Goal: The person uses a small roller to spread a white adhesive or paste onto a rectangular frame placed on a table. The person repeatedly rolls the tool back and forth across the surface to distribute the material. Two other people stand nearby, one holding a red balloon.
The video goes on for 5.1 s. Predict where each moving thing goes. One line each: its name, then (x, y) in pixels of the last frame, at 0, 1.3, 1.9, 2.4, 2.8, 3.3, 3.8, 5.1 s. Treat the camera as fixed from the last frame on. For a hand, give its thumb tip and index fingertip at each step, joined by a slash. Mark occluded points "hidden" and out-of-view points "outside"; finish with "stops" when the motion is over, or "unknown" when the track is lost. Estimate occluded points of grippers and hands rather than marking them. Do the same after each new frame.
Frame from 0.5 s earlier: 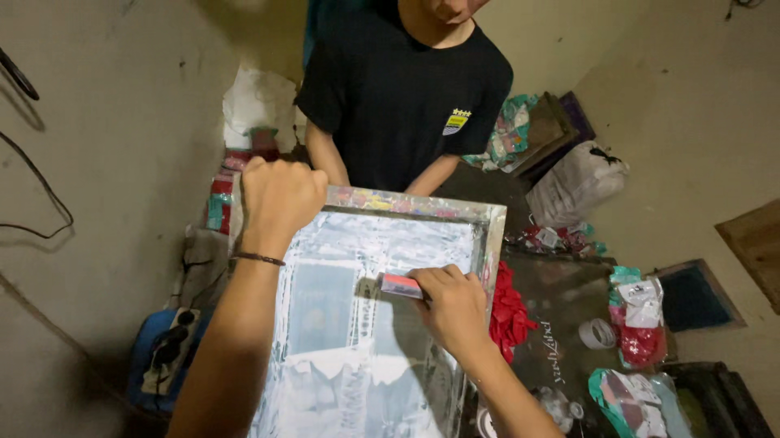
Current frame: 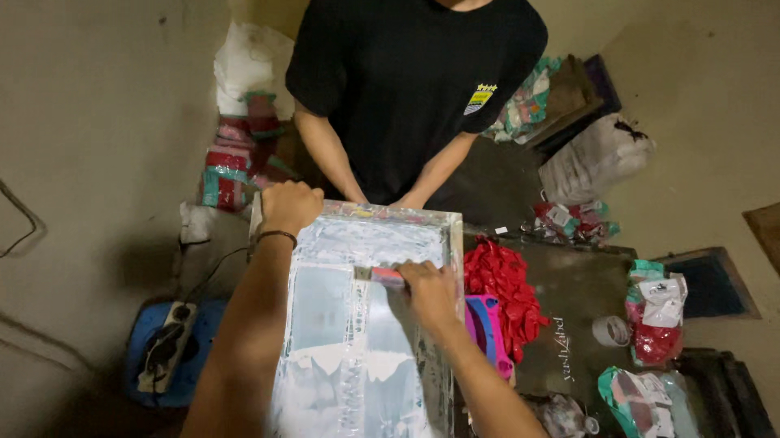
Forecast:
rectangular screen printing frame: (356, 335) (361, 321) (366, 325) (363, 347) (363, 350) (368, 340) (360, 348) (340, 343)
small red and purple squeegee: (395, 279) (345, 284) (321, 351) (464, 339) (455, 356) (464, 378) (480, 373) (392, 295)
left hand: (317, 190)/(302, 203) (319, 171)/(314, 181) (322, 195)/(317, 199) (306, 175)/(303, 176) (289, 175)/(269, 187) (274, 160)/(231, 175) (254, 175)/(238, 181) (240, 177)/(262, 179)
right hand: (400, 289)/(395, 275) (353, 297)/(344, 276) (312, 363)/(317, 345) (458, 341)/(480, 326) (457, 355)/(469, 331) (463, 376)/(474, 350) (480, 369)/(481, 356) (397, 309)/(397, 290)

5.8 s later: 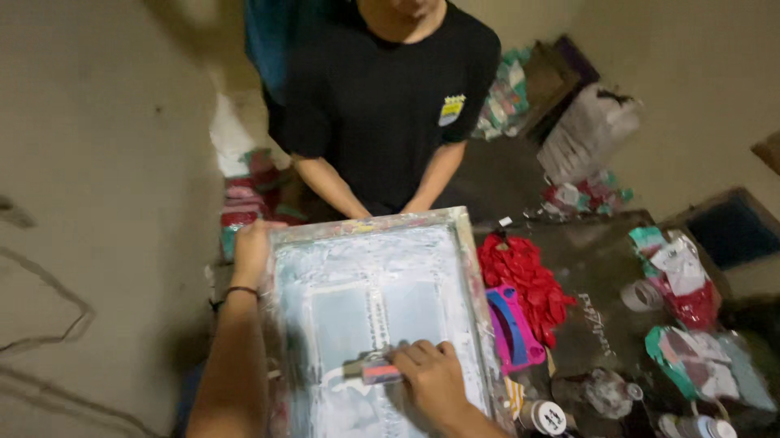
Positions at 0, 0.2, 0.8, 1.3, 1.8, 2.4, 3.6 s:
rectangular screen printing frame: (380, 347) (389, 350) (381, 349) (387, 340) (387, 347) (377, 369) (374, 364)
small red and purple squeegee: (384, 369) (339, 418) (343, 303) (335, 322) (374, 362) (424, 417) (474, 414)
left hand: (261, 224)/(283, 225) (251, 214)/(280, 215) (249, 214)/(275, 210) (280, 232)/(298, 236) (268, 218)/(285, 219) (229, 216)/(261, 213) (226, 219)/(256, 214)
right hand: (399, 370)/(389, 358) (353, 405)/(348, 401) (353, 318)/(342, 299) (345, 334)/(338, 309) (384, 380)/(378, 355) (447, 411)/(432, 398) (476, 429)/(479, 399)

